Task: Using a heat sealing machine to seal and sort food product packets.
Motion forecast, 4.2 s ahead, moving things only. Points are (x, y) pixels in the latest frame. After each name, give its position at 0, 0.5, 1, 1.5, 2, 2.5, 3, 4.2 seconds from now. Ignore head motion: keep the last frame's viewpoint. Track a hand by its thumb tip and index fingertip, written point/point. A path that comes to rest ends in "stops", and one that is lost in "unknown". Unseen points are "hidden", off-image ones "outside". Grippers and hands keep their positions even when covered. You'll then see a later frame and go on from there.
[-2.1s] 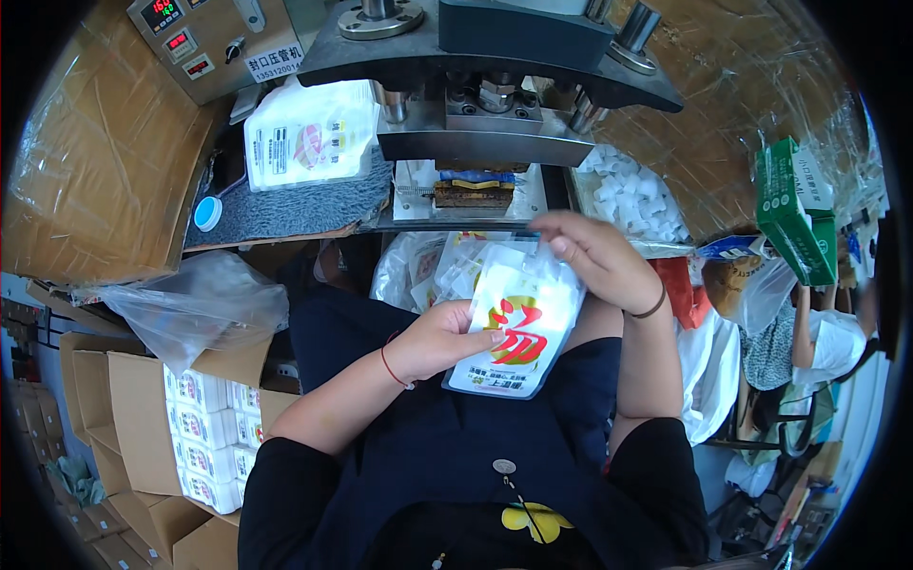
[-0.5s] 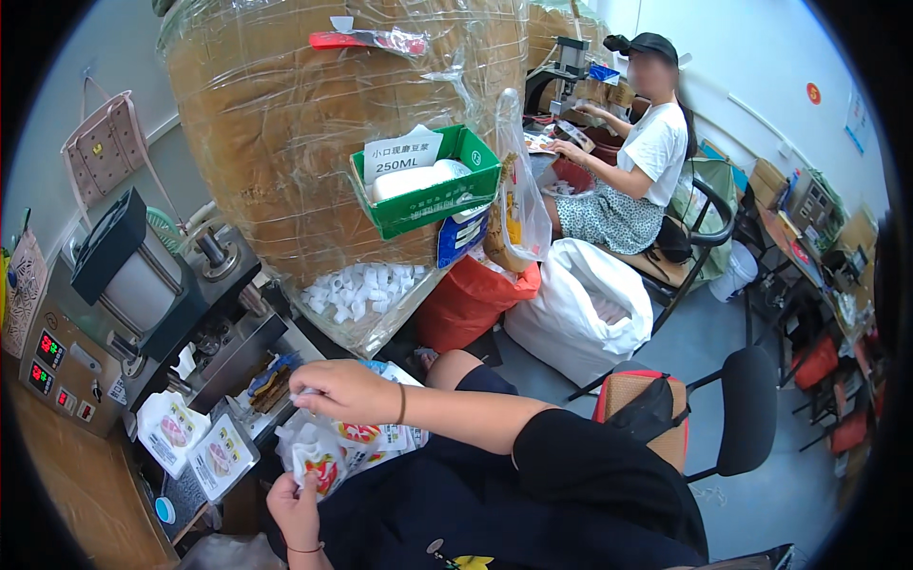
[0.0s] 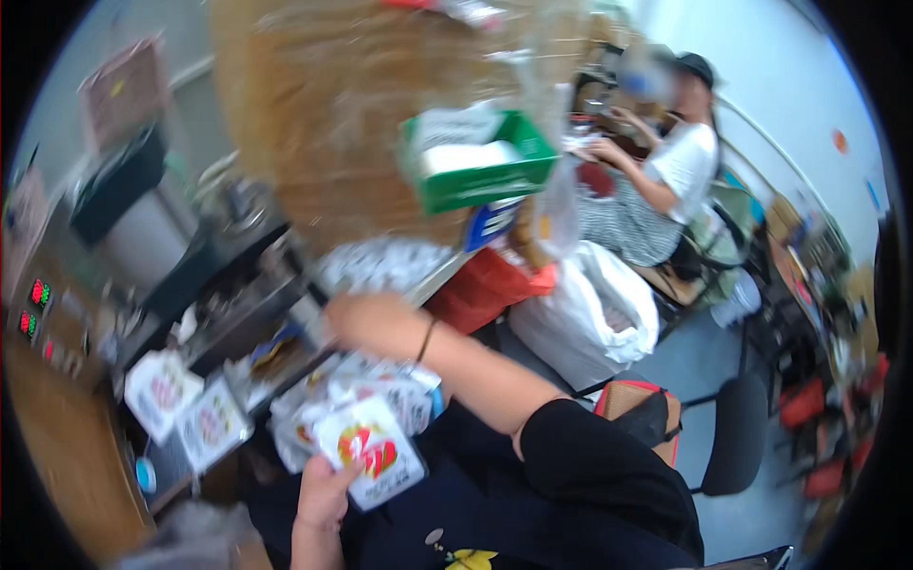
white printed soup pouch: (369, 452) (326, 387) (329, 382) hidden hidden hidden hidden hidden
white printed soup pouch: (213, 425) (213, 425) (221, 420) (321, 420) (358, 417) (363, 419) (319, 391) (364, 394)
small white plastic spout: hidden hidden hidden (327, 338) (335, 340) (345, 359) hidden hidden
clear plastic bag of pouches: (349, 399) (349, 399) (349, 399) (349, 399) (349, 399) (349, 399) (349, 399) (352, 421)
blue plastic basin: (374, 406) (374, 406) (374, 406) (374, 406) (374, 406) (374, 406) (374, 406) (348, 434)
left hand: (364, 461)/(356, 434) (307, 385)/(313, 372) (247, 445)/(225, 412) (311, 419)/(319, 411) (347, 421)/(355, 428) (362, 427)/(369, 412) (292, 394)/(294, 383) (345, 467)/(353, 483)
right hand: (338, 342)/(339, 329) (386, 283)/(381, 271) (394, 268)/(388, 254) (329, 328)/(324, 327) (336, 334)/(331, 330) (343, 332)/(335, 318) (388, 466)/(378, 461) (416, 470)/(423, 473)

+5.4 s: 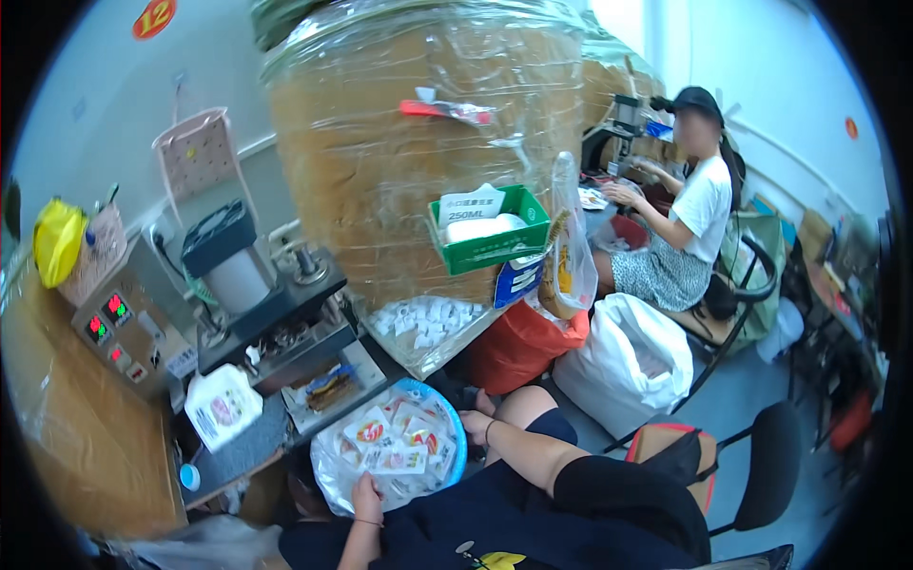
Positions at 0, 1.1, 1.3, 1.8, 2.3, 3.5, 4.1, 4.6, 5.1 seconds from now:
clear plastic bag of pouches: (385, 449) (417, 441) (394, 447) (394, 448) (388, 444) (395, 446) (395, 446) (391, 445) (378, 455)
left hand: (369, 472)/(377, 485) (412, 495)/(417, 502) (418, 480)/(413, 463) (412, 472)/(410, 462) (403, 481)/(404, 470) (414, 475)/(412, 463) (404, 471)/(405, 460) (407, 477)/(410, 472) (411, 485)/(407, 488)
right hand: (446, 416)/(437, 420) (449, 418)/(451, 417) (427, 493)/(425, 487) (403, 450)/(395, 443) (404, 476)/(394, 472) (403, 483)/(404, 477) (405, 465)/(404, 458) (414, 477)/(405, 470) (421, 474)/(422, 472)

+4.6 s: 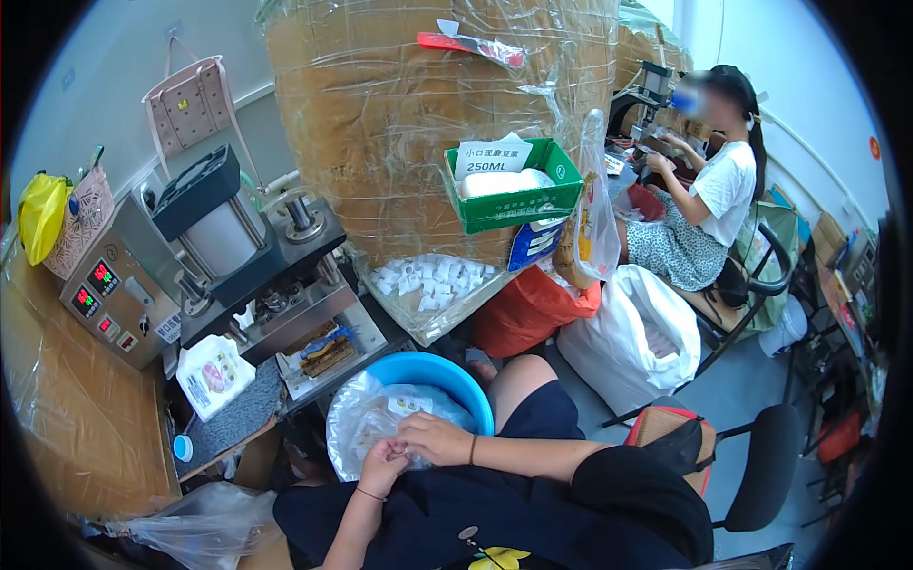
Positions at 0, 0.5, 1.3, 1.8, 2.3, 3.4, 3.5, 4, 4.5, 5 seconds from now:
clear plastic bag of pouches: (388, 425) (385, 426) (301, 516) hidden hidden hidden hidden hidden hidden hidden
blue plastic basin: (414, 413) (414, 413) (414, 413) (382, 416) (401, 413) (404, 412) (406, 411) (402, 409) (401, 410) (391, 405)
empty clear plastic bag: hidden hidden hidden (344, 454) (344, 454) (361, 429) (366, 428) (362, 430) (359, 433) (353, 432)
left hand: (404, 451)/(407, 446) (408, 460)/(404, 462) (246, 563)/(249, 556) unknown
right hand: (412, 452)/(402, 445) (419, 448)/(419, 445) (418, 369)/(421, 374) (366, 436)/(373, 432) (445, 379)/(455, 358) (442, 358)/(453, 355) (445, 358)/(456, 355) (446, 356)/(455, 356) (447, 358)/(457, 356) (414, 395)/(412, 383)

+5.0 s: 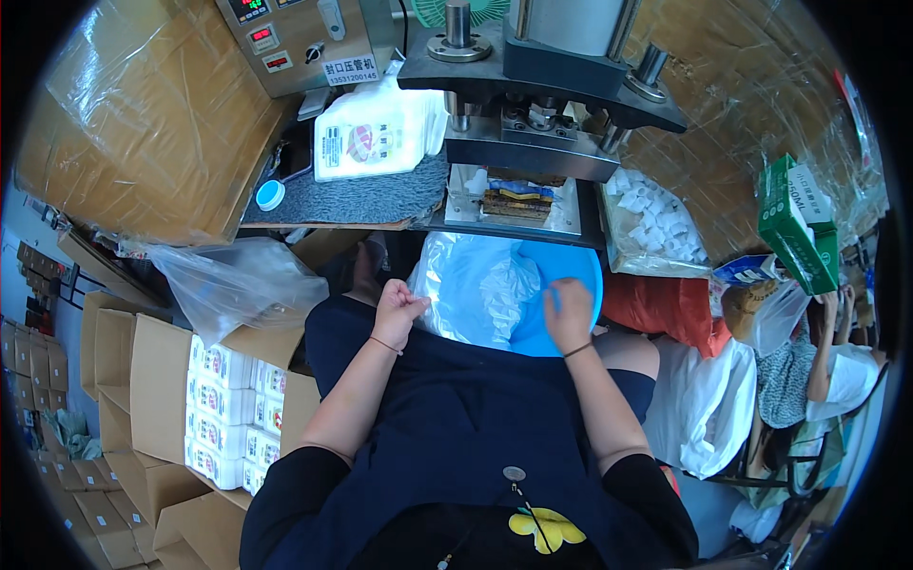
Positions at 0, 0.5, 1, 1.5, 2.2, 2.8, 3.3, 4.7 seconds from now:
empty clear plastic bag: (474, 289) (469, 282) (470, 280) (503, 287) (504, 288) (531, 300) (519, 297) (513, 303)
left hand: (426, 300)/(408, 293) (454, 313)/(444, 301) (459, 312)/(458, 313) (450, 315)/(445, 315) (398, 266)/(398, 253) (391, 277)/(396, 270) (414, 305)/(416, 288) (421, 359)/(428, 351)
right hand: (546, 296)/(553, 285) (466, 304)/(467, 308) (464, 315)/(465, 319) (462, 312)/(464, 315) (550, 278)/(551, 281) (604, 314)/(609, 305) (553, 305)/(554, 286) (523, 328)/(536, 289)

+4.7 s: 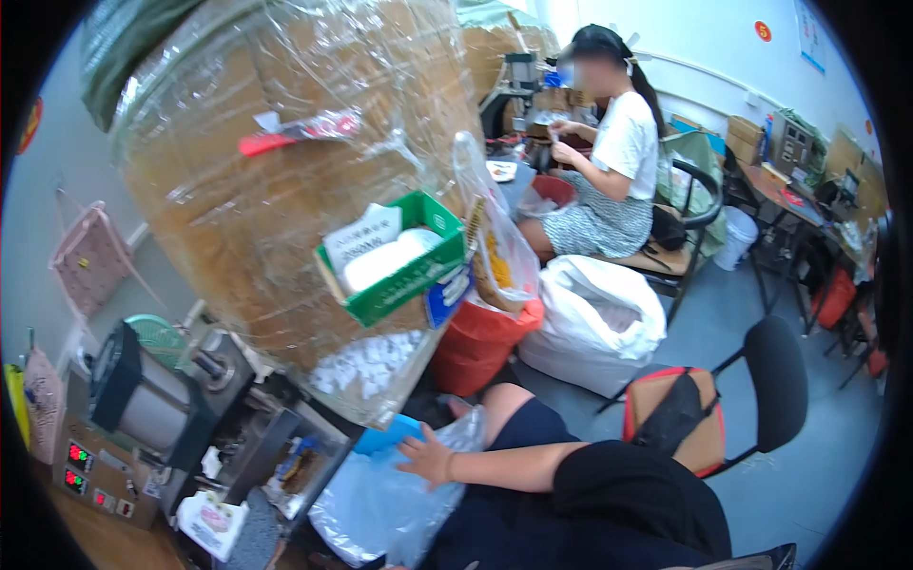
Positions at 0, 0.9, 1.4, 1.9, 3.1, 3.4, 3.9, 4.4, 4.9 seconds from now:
blue plastic basin: (382, 477) (382, 477) (382, 477) (382, 477) (392, 497) (386, 506) (371, 482) (354, 467) (366, 475)
empty clear plastic bag: (385, 503) (397, 485) (384, 492) (383, 506) (391, 501) (388, 508) (371, 486) (351, 472) (363, 481)
left hand: outside/(406, 568) (334, 539)/(324, 531) (325, 524)/(315, 516) outside/(361, 568) (407, 564)/(405, 563) outside (397, 545)/(390, 535) (366, 524)/(365, 526) (390, 525)/(380, 515)
right hand: (426, 491)/(398, 466) (434, 416)/(429, 415) (415, 427)/(420, 424) (456, 453)/(448, 444) (485, 489)/(488, 490) (469, 486)/(471, 486) (438, 468)/(441, 467) (393, 449)/(391, 447) (431, 464)/(425, 460)

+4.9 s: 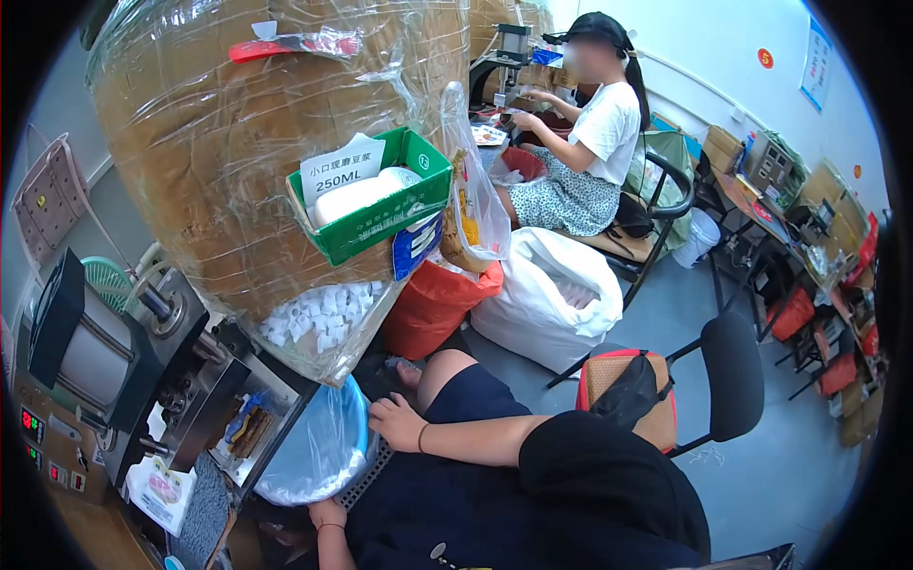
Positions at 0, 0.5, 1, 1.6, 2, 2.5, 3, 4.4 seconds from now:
white printed soup pouch: hidden hidden hidden (158, 501) (186, 497) (190, 515) (199, 526) (279, 463)
stack of white printed pouches: (161, 492) (161, 492) (161, 492) (161, 492) (178, 497) (180, 513) stops
blue plastic basin: (314, 442) (309, 449) (341, 459) stops
empty clear plastic bag: (311, 447) (306, 455) (339, 467) stops
left hand: (339, 495)/(328, 485) (322, 515)/(317, 508) (333, 556)/(329, 554) (172, 481)/(152, 466) (181, 473)/(160, 469) (216, 518)/(185, 501) (224, 522)/(223, 513) (276, 468)/(279, 453)
right hand: (382, 431)/(375, 426) (360, 465)/(349, 455) (403, 484)/(405, 480) (314, 339)/(299, 324) (310, 346)/(300, 332) (302, 351)/(292, 338) (317, 317)/(314, 309) (325, 343)/(310, 332)

